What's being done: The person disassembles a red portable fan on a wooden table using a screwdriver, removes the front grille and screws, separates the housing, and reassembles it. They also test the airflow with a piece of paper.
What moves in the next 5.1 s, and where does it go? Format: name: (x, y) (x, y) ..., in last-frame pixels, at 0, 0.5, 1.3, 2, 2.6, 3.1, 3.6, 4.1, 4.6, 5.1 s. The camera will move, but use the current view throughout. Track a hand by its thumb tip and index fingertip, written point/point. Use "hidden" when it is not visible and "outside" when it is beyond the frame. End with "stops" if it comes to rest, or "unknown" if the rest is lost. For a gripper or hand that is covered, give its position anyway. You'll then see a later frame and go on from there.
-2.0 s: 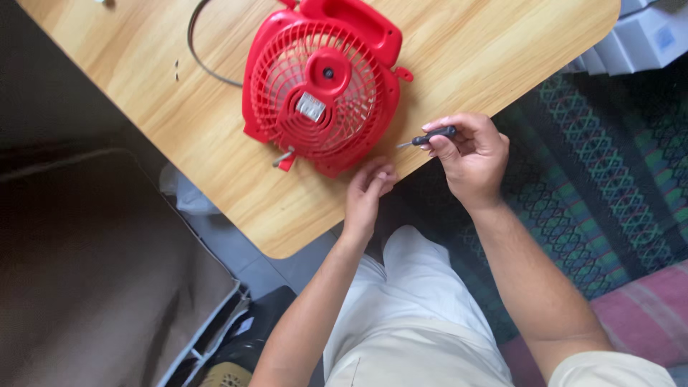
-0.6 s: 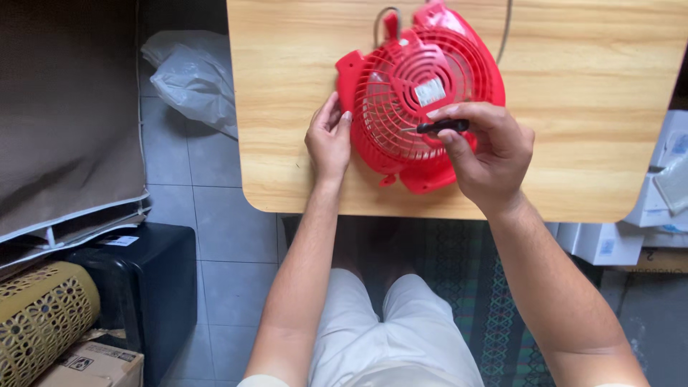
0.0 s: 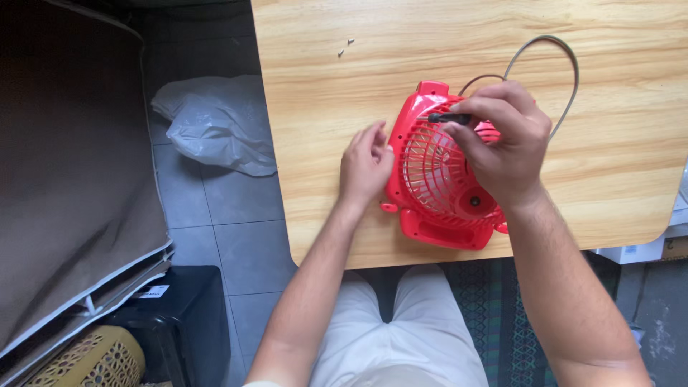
red portable fan with grey cord: (446, 172) (453, 171) (464, 173) (462, 178) (465, 173) (475, 159) (497, 162) (499, 161) (500, 160) (498, 167)
small black-handled screwdriver: (446, 118) (415, 134) (424, 141) (418, 143) (414, 144) (412, 145) (415, 152) hidden hidden hidden
left hand: (386, 148)/(381, 124) (399, 164)/(393, 142) (403, 163)/(397, 141) (403, 163)/(398, 140) (413, 149)/(422, 125) (421, 144)/(422, 131) (432, 142)/(424, 138) (421, 154)/(428, 143) (416, 149)/(392, 158) (420, 158)/(419, 151)
right hand: (445, 120)/(461, 107) (419, 143)/(420, 129) (434, 157)/(433, 143) (428, 161)/(426, 146) (421, 146)/(414, 133) (470, 169)/(475, 140) (478, 176)/(483, 147) (480, 176)/(484, 148) (465, 174)/(471, 146) (474, 175)/(480, 151)

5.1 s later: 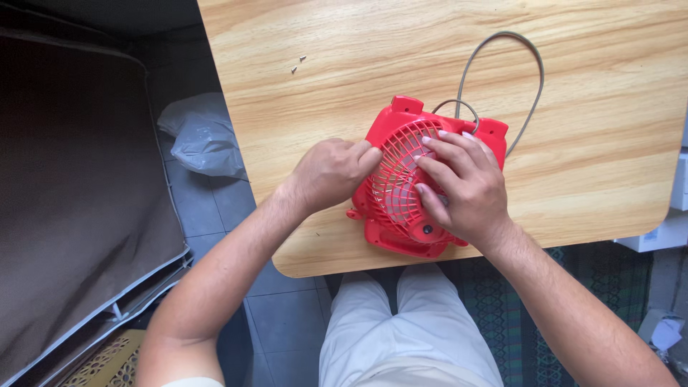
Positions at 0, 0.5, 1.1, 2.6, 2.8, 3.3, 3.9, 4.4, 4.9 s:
red portable fan with grey cord: (426, 177) (423, 175) (424, 174) (423, 175) (420, 176) (417, 191) (417, 181) (463, 209) (494, 212)
small black-handled screwdriver: hidden hidden hidden (374, 156) (371, 158) (374, 159) (378, 160) (463, 182) (496, 179)
left hand: (372, 167)/(367, 161) (373, 165)/(370, 152) (367, 174)/(370, 164) (382, 157)/(361, 159) (385, 157)/(359, 166) (363, 163)/(357, 159) (371, 168)/(379, 162) (432, 196)/(416, 178) (461, 201)/(434, 185)
right hand: (419, 183)/(420, 159) (414, 179)/(413, 153) (417, 181)/(416, 156) (415, 182)/(413, 157) (409, 180)/(407, 154) (351, 155)/(364, 150) (388, 169)/(389, 160) (478, 194)/(476, 177) (507, 189)/(502, 166)

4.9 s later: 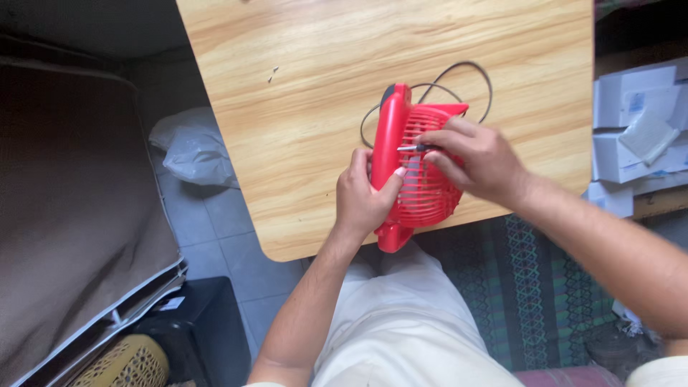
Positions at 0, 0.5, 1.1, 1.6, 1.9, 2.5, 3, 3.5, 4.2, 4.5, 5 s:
red portable fan with grey cord: (415, 169) (425, 169) (433, 164) (432, 163) (426, 162) (399, 160) (395, 165) (394, 165) (396, 170) stops
small black-handled screwdriver: (421, 148) (428, 152) (451, 146) (450, 143) (437, 144) (408, 144) (409, 151) (419, 153) (398, 140) (400, 138) hidden
left hand: (401, 170)/(382, 160) (407, 168)/(383, 152) (414, 166)/(387, 149) (417, 164)/(390, 148) (409, 163)/(384, 151) (380, 162)/(363, 153) (354, 157)/(352, 155) (352, 157)/(352, 159) stops
right hand: (430, 155)/(424, 138) (437, 162)/(430, 148) (440, 151)/(433, 139) (455, 143)/(457, 136) (448, 148)/(452, 140) (413, 140)/(419, 130) (406, 154)/(414, 144) (413, 160)/(423, 150) (394, 135)/(379, 120) (399, 133)/(376, 121) (399, 135)/(378, 126)

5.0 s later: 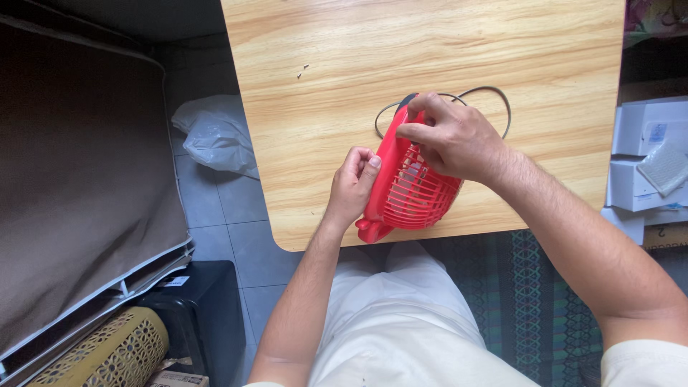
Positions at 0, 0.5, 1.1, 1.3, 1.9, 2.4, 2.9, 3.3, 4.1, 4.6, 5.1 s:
red portable fan with grey cord: (412, 174) (408, 174) (409, 176) (411, 176) (402, 167) (394, 161) (377, 157) (378, 154) (381, 157) (383, 154) (387, 152)
small black-handled screwdriver: hidden hidden (426, 123) (427, 124) (456, 100) (424, 94) (405, 82) (479, 97) (419, 94) (437, 95) (479, 119)
left hand: (376, 157)/(377, 161) (366, 153)/(366, 156) (371, 156)/(367, 152) (375, 155)/(371, 149) (356, 152)/(377, 129) (343, 147)/(363, 123) (335, 130)/(344, 117) (327, 128)/(339, 114) (341, 123)/(337, 118) (336, 120)/(334, 120) (337, 116)/(332, 99)
right hand: (421, 140)/(402, 130) (426, 143)/(401, 131) (433, 146)/(407, 135) (437, 145)/(411, 132) (439, 102)/(434, 83) (411, 102)/(400, 91) (396, 86)/(387, 77) (475, 94)/(467, 92) (412, 99)/(415, 89) (439, 98)/(437, 90) (486, 120)/(482, 114)

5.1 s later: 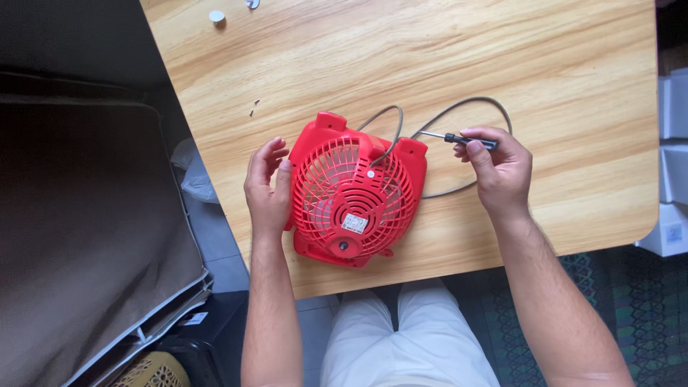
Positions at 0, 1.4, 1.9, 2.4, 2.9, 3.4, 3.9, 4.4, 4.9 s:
red portable fan with grey cord: (355, 191) (357, 200) (351, 195) (347, 188) (351, 186) (357, 196) (354, 207) (359, 208) (359, 212)
small black-handled screwdriver: (462, 140) hidden (377, 121) (363, 115) (364, 110) (354, 120) (337, 131) (321, 142) (322, 156)
left hand: (286, 159)/(278, 140) (365, 152)/(358, 133) (327, 152)/(320, 137) (316, 145)/(313, 131) (312, 142)/(315, 137) (307, 156)/(307, 154) (314, 138)/(322, 133) (314, 134)/(334, 137) (326, 161)/(330, 152)
right hand: (470, 140)/(465, 132) (408, 163)/(414, 152) (377, 125)/(373, 111) (364, 118)/(356, 104) (369, 111)/(362, 99) (355, 125)/(356, 109) (332, 149)/(313, 133) (326, 145)/(315, 133) (340, 166)/(331, 156)

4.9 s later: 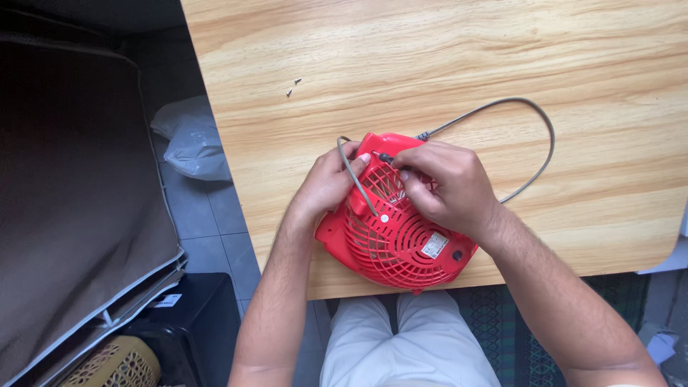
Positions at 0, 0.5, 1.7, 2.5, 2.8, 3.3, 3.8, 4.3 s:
small black-handled screwdriver: (387, 159) (361, 171) (358, 175) (359, 176) (354, 178) (354, 177) (355, 179) (353, 183)
left hand: (367, 158)/(368, 148) (341, 155)/(360, 157) (338, 155)/(352, 155) (336, 160)/(352, 156) (337, 163)/(356, 156) (338, 164)/(357, 155) (337, 165)/(356, 154) (344, 168)/(360, 154)
right hand: (407, 173)/(399, 161) (381, 189)/(367, 175) (386, 195)/(355, 190) (375, 183)/(373, 176) (370, 190)/(367, 179) (370, 186)/(366, 179) (374, 189)/(368, 183) (367, 208)/(354, 194)

